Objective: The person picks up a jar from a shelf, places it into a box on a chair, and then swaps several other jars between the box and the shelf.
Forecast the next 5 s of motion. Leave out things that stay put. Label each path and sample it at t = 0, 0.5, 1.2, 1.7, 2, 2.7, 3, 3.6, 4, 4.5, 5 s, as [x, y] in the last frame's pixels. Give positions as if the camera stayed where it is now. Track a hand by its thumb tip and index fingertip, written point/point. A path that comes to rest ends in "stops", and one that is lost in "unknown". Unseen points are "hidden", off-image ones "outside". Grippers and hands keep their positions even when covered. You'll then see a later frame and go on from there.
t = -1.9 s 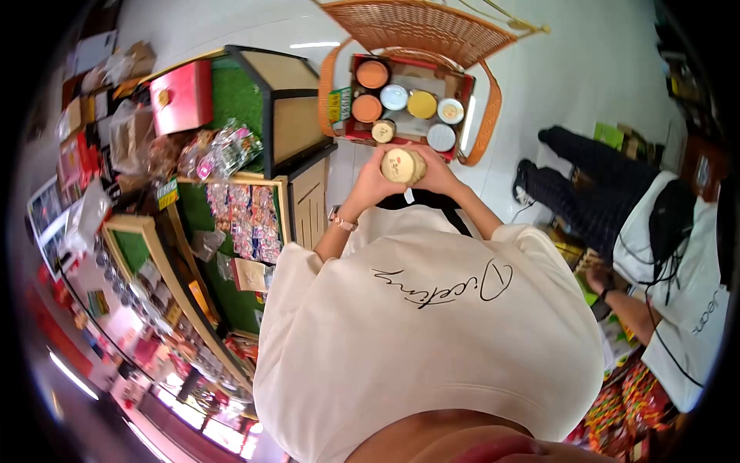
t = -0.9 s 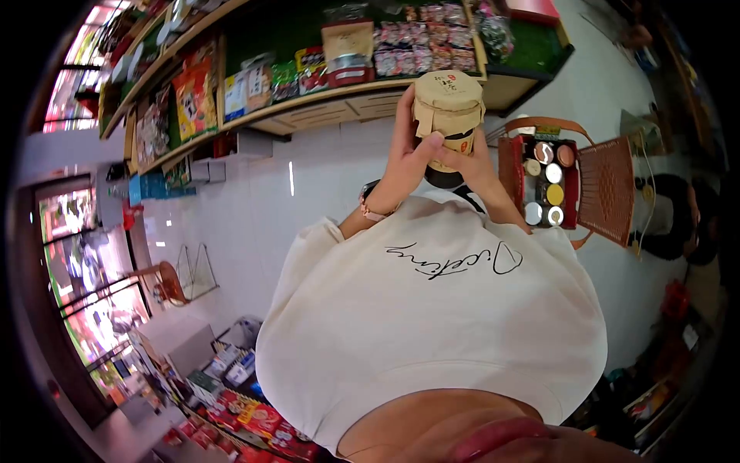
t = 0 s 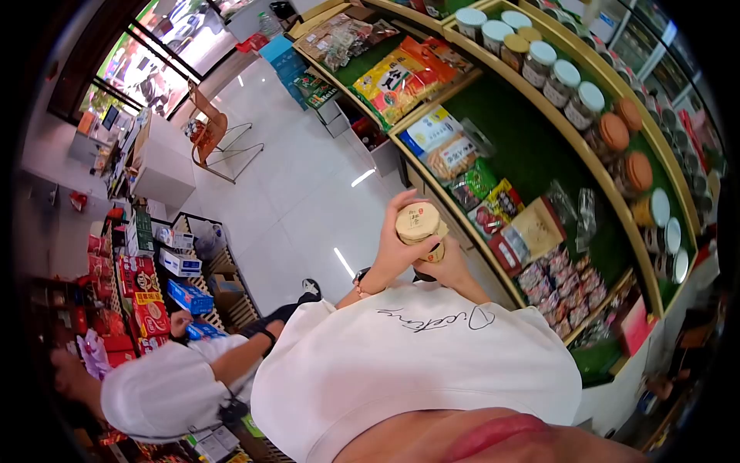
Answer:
dark jar with beige paper-covered lid: [422, 231] [374, 145] [287, 74] [281, 51] [282, 27] outside outside outside stops
left hand: [438, 240]/[413, 191] [384, 144]/[361, 113] [285, 70]/[279, 55] [280, 45]/[277, 34] [279, 23]/[281, 14] outside outside outside outside [328, 8]/[335, 5] [320, 43]/[325, 44]
right hand: [411, 261]/[419, 228] [373, 175]/[370, 150] [285, 94]/[287, 82] [279, 66]/[282, 56] [277, 39]/[282, 31] [302, 0]/outside outside outside outside outside [331, 75]/[346, 81]

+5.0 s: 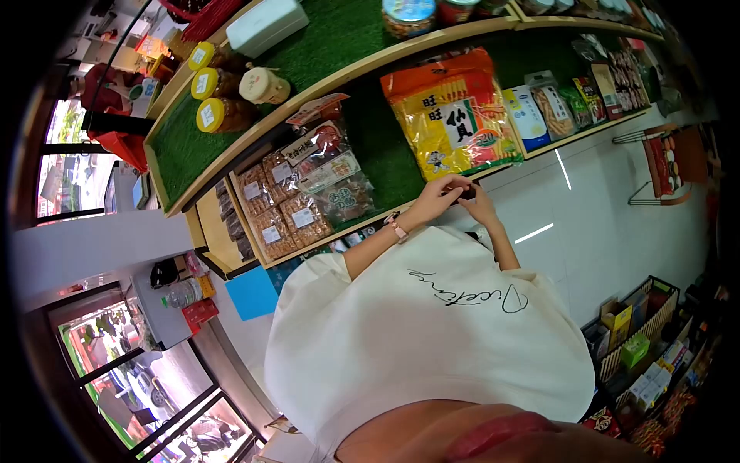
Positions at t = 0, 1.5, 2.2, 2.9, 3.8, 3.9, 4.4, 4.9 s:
dark jar with beige paper-covered lid: hidden hidden [670, 158] [670, 158] [669, 158] [669, 158] [687, 152] [710, 140]
left hand: [461, 191]/[467, 184] [646, 193]/[646, 192] [661, 184]/[659, 183] [681, 177]/[679, 178] [671, 157]/[674, 159] [670, 157]/[674, 159] [688, 153]/[686, 149] unknown
right hand: [458, 200]/[471, 183] [634, 218]/[631, 220] [663, 208]/[659, 207] [670, 200]/[665, 203] [669, 161]/[668, 163] [669, 160]/[670, 162] [686, 159]/[688, 157] [709, 142]/[710, 142]

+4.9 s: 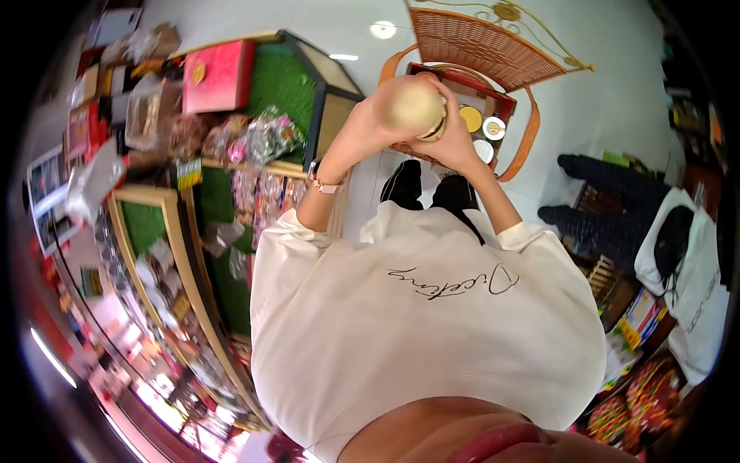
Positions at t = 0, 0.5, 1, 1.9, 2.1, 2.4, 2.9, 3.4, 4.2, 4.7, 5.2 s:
dark jar with beige paper-covered lid: [415, 110] [392, 265] [338, 380] [320, 425] [309, 429] [294, 447] [302, 439] [313, 447] [289, 442] [256, 435] [244, 422]
left hand: [423, 131]/[412, 81] [392, 301]/[341, 233] [348, 394]/[318, 386] [327, 437]/[311, 433] [311, 438]/[299, 439] [290, 459]/[287, 454] [306, 448]/[307, 453] [310, 462]/[306, 461] [290, 456]/[288, 457] outside/[308, 462] [297, 462]/[296, 461]
right hand: [409, 140]/[433, 82] [401, 288]/[364, 206] [360, 383]/[301, 363] [336, 414]/[323, 419] [315, 427]/[300, 428] [293, 451]/[291, 452] [307, 442]/[300, 439] [319, 449]/[310, 446] [294, 444]/[284, 439] [261, 436]/[252, 433] [248, 422]/[237, 421]

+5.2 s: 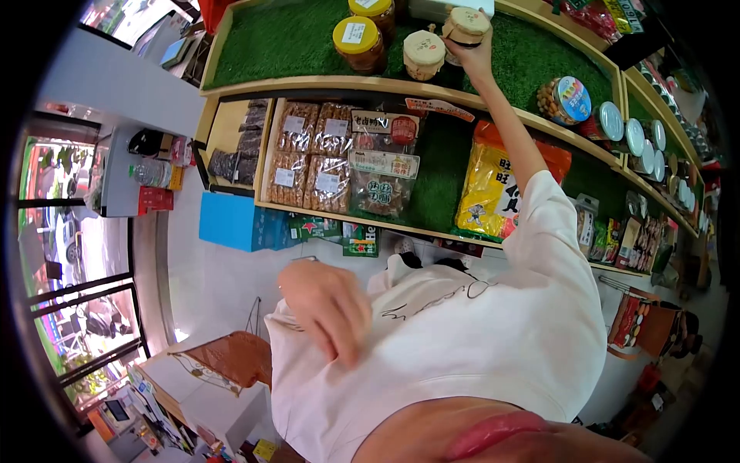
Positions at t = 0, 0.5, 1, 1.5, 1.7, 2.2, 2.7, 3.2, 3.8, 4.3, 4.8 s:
dark jar with beige paper-covered lid: [465, 34] [448, 28] [449, 28] [426, 24] [424, 25] stops
left hand: [331, 361]/[352, 361] [435, 288]/[442, 286] [431, 297]/[432, 295] [431, 293]/[426, 291] [429, 274]/[419, 272] [404, 80]/[401, 68] [410, 79]/[400, 63] [406, 114]/[408, 106] [464, 253]/[464, 254] [520, 291]/[517, 291] [542, 297]/[538, 294]
right hand: [441, 40]/[478, 11] [431, 44]/[461, 9] [435, 45]/[446, 19] [423, 42]/[424, 24] [432, 40]/[430, 22] [449, 47]/[438, 40] [429, 44]/[444, 38] [456, 107]/[470, 86] [510, 327]/[508, 326] [492, 368]/[489, 366] [494, 367]/[490, 364]

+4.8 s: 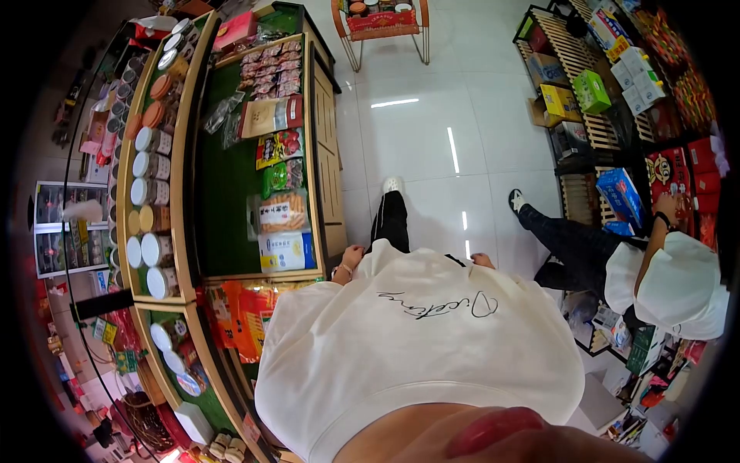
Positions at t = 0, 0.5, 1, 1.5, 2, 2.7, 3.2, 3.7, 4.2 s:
clear jar with gold lid and teal label: [386, 5] [386, 5] [386, 5] [386, 5] [386, 5] [386, 5] [387, 5] outside outside
left hand: [362, 247]/[363, 247] [343, 153]/[346, 157] [334, 134]/[335, 135] [330, 105]/[332, 109] [336, 50]/[339, 53] [361, 1]/[360, 5] outside outside outside
right hand: [470, 254]/[469, 255] [445, 140]/[446, 143] [443, 111]/[444, 116] [411, 62]/[412, 66] [420, 48]/[422, 52] [403, 9]/[407, 14] outside outside outside

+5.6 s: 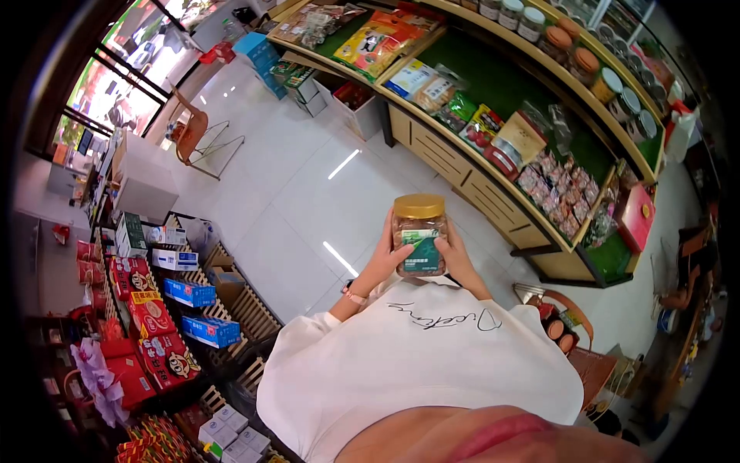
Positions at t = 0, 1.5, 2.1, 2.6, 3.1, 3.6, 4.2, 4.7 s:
clear jar with gold lid and teal label: [420, 236] [300, 59] [284, 37] [281, 7] outside outside outside outside
left hand: [412, 247]/[398, 208] [293, 54]/[282, 57] [276, 34]/[271, 35] [277, 2]/[272, 4] outside outside outside outside
right hand: [434, 239]/[437, 213] [303, 49]/[303, 48] [287, 31]/[291, 30] [285, 4]/[291, 4] outside outside outside [316, 20]/[320, 20]

